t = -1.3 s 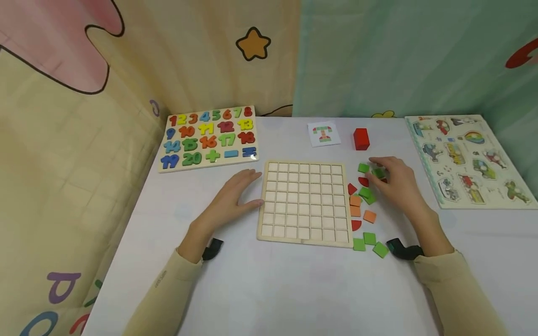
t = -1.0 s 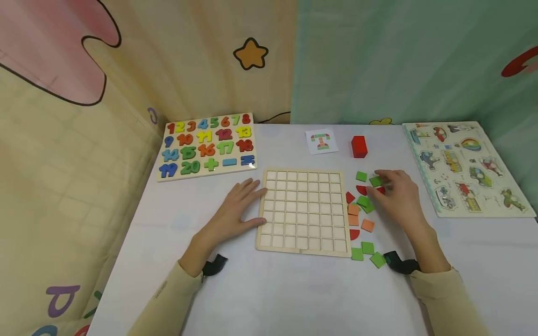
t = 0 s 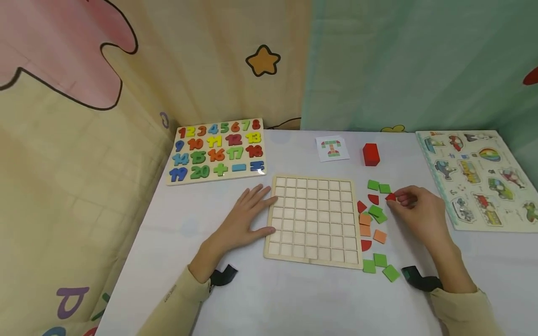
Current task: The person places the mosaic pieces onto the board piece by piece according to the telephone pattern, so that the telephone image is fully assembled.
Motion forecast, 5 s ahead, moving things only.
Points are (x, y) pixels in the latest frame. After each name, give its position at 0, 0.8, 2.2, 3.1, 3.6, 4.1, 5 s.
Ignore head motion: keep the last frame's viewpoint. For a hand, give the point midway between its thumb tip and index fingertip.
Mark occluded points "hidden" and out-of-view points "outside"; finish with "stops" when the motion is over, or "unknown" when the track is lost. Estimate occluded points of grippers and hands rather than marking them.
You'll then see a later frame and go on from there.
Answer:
red quarter-circle tile: (391, 197) (387, 189) (330, 191) (332, 193) stops
right hand: (394, 198) (392, 189) (335, 190) (333, 191) (371, 177) (361, 198) (358, 198)

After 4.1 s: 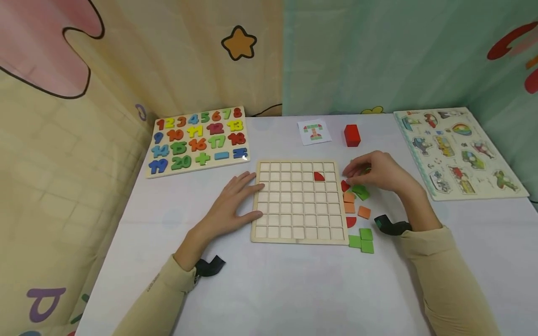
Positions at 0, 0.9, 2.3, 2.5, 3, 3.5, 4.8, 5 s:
red quarter-circle tile: (345, 186) (344, 177) (273, 177) stops
green square tile: (355, 164) (355, 164) (355, 164) (355, 164) (355, 164) (355, 164) (312, 167) (297, 170)
right hand: (345, 178) (342, 178) (272, 175) (276, 172) (311, 159) (351, 152) (312, 168) (297, 171)

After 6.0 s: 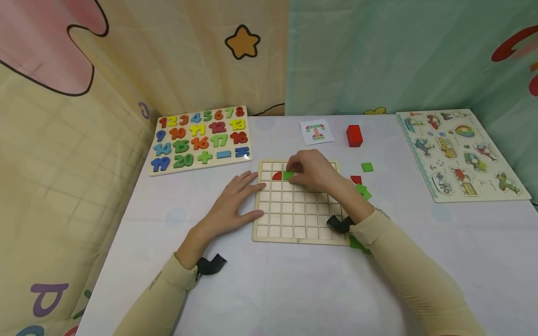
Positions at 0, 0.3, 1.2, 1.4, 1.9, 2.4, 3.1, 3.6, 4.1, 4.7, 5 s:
green square tile: (367, 167) (367, 167) (367, 167) (367, 167) (366, 167) (367, 167) (340, 163) (307, 170) (299, 175) stops
right hand: (286, 176) (287, 176) (333, 159) (350, 154) (365, 163) (367, 168) (338, 164) (303, 172) (296, 176) (297, 176) (304, 174)

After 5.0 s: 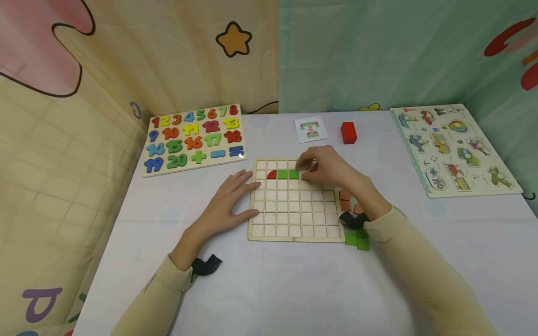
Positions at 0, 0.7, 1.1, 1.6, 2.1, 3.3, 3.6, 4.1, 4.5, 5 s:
green square tile: (354, 187) (354, 187) (354, 187) (354, 185) (334, 172) (304, 174) stops
right hand: (298, 172) (340, 167) (352, 181) (353, 187) (333, 174) (302, 175) (304, 174) (328, 167) (348, 171) (361, 188)

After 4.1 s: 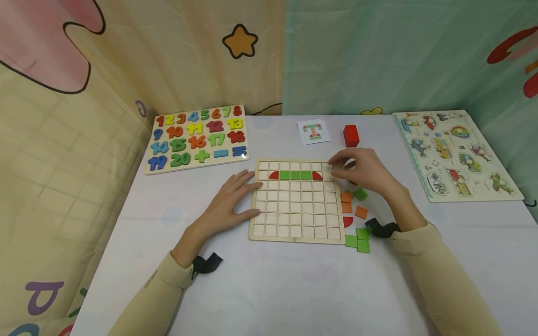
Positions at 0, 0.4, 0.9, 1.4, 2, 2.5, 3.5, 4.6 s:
green square tile: (361, 194) (361, 194) (361, 194) (359, 195) (324, 181) (286, 178) (274, 184) (273, 184)
right hand: (330, 169) (350, 173) (362, 190) (359, 196) (324, 183) (284, 181) (271, 185) (269, 184)

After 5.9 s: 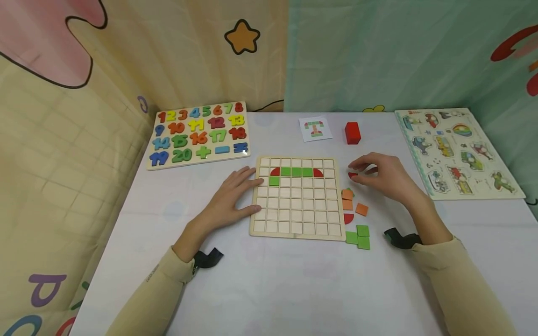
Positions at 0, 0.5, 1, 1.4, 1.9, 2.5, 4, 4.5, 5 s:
orange square tile: (347, 194) (347, 193) (343, 187) (316, 176) (298, 179) stops
right hand: (350, 175) (347, 193) (342, 189) (315, 180) (295, 181) (295, 184) (356, 202) (356, 207) (359, 210)

